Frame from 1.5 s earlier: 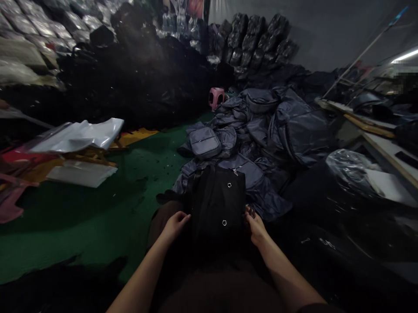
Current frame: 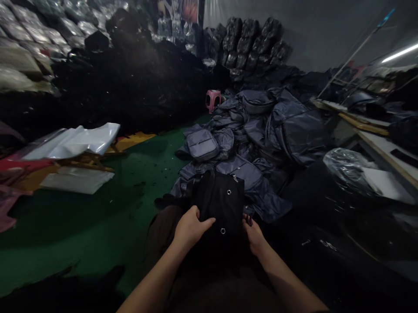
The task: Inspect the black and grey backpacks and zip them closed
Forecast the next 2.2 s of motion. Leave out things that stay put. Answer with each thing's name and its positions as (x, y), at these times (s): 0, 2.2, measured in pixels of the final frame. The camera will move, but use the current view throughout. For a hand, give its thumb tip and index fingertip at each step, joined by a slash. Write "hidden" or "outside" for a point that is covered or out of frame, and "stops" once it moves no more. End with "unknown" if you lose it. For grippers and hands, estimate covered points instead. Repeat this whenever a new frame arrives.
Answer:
black backpack: (221, 213) (207, 220)
left hand: (213, 219)/(197, 220) (173, 202)/(175, 203)
right hand: (240, 219)/(239, 214) (227, 275)/(218, 277)

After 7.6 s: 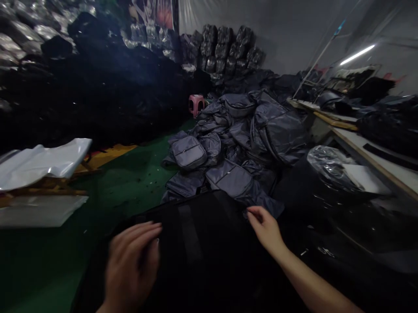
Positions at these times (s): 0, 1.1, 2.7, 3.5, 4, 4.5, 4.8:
black backpack: (196, 252) (200, 227) (200, 228) (191, 244) (184, 256) (177, 269) (178, 268)
small thread snips: hidden (236, 251) (236, 173) (292, 218) hidden hidden hidden
right hand: (250, 216)/(248, 212) (225, 236)/(216, 226) (230, 176)/(230, 180) (279, 210)/(284, 216) (226, 273)/(210, 257) (209, 233)/(205, 227) (204, 217)/(200, 204)

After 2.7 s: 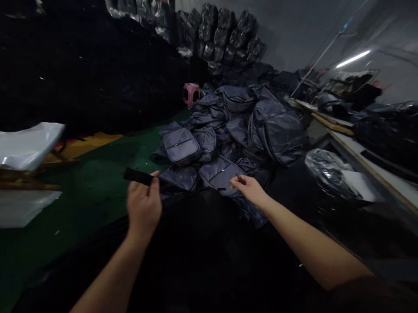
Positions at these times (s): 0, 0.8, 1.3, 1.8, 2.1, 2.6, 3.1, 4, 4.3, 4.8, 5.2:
black backpack: (196, 252) (184, 276) (174, 294) outside (166, 310) (168, 305) (164, 305) (157, 310) outside outside (169, 304)
small thread snips: (240, 180) (303, 239) hidden hidden hidden (202, 217) (199, 225) (200, 226) (201, 225) (186, 234) outside
right hand: (233, 184)/(231, 188) (289, 228)/(293, 234) outside/(210, 300) (210, 271)/(204, 258) (202, 236)/(197, 219) (200, 220)/(201, 218) (202, 225)/(199, 222) (200, 226)/(200, 222) (201, 226)/(200, 221) (186, 233)/(182, 229) outside

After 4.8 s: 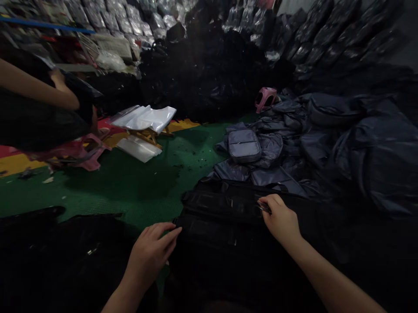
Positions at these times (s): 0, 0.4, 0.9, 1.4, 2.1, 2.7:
black backpack: (238, 243) (243, 243) (246, 241) stops
small thread snips: (263, 207) (210, 222) (191, 229) (186, 230) hidden hidden
left hand: (175, 239)/(182, 230) (178, 234)/(182, 232) (176, 230)/(177, 231) (176, 227)/(177, 228) (185, 198)/(184, 190) (184, 197)/(183, 186)
right hand: (264, 206)/(260, 202) (211, 224)/(205, 214) (191, 235)/(195, 227) (189, 234)/(189, 231) (189, 255)/(188, 251) (190, 253)/(191, 252)

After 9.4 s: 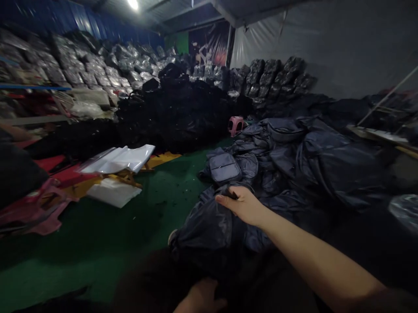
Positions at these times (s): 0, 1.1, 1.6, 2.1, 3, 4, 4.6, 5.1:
grey backpack: (209, 230) (130, 158) (146, 284) (195, 282) (179, 263) (190, 294) (184, 293) (183, 292)
small thread snips: (231, 195) (243, 225) (245, 259) (234, 269) (227, 267) (226, 258) (205, 262) (203, 256)
left hand: (224, 294)/(225, 279) (193, 201)/(187, 197) (172, 286)/(184, 272) unknown
right hand: (221, 193)/(234, 200) (235, 226)/(237, 226) (231, 264)/(236, 268) (221, 275)/(221, 277) (215, 274)/(213, 275) (215, 261)/(215, 257) (210, 266)/(208, 258) (211, 260)/(207, 256)

